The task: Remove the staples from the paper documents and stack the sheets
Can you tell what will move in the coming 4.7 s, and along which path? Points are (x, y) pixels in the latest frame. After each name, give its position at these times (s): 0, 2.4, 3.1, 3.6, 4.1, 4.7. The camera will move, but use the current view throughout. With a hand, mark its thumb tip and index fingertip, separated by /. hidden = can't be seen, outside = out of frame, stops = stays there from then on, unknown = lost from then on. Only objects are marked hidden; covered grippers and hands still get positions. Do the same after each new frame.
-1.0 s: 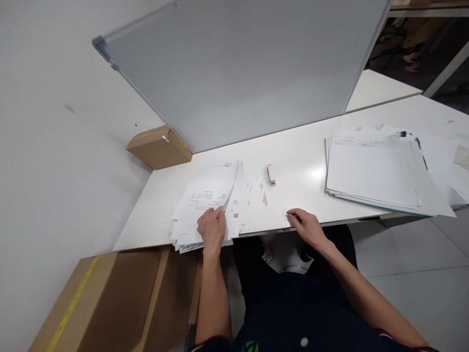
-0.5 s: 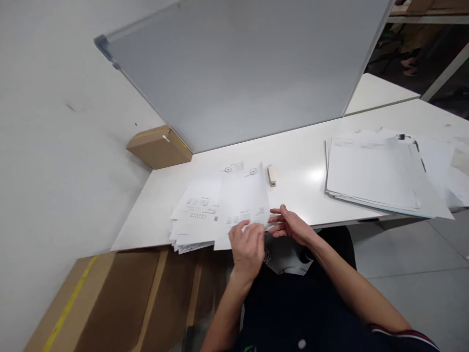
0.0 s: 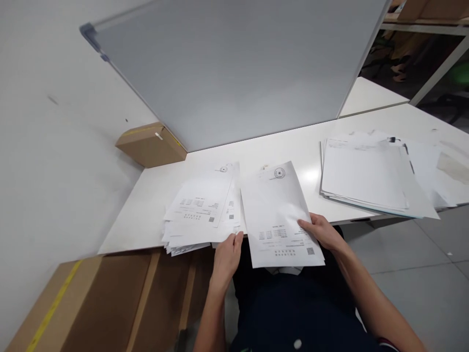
printed white paper document with round seal: (278, 215) (298, 202) (308, 224) (306, 220) (359, 180) (357, 173)
left hand: (241, 233)/(243, 240) (242, 193)/(241, 192) (260, 195)/(260, 184) (258, 193)/(267, 180) (249, 207)/(250, 196) (215, 222)/(216, 218)

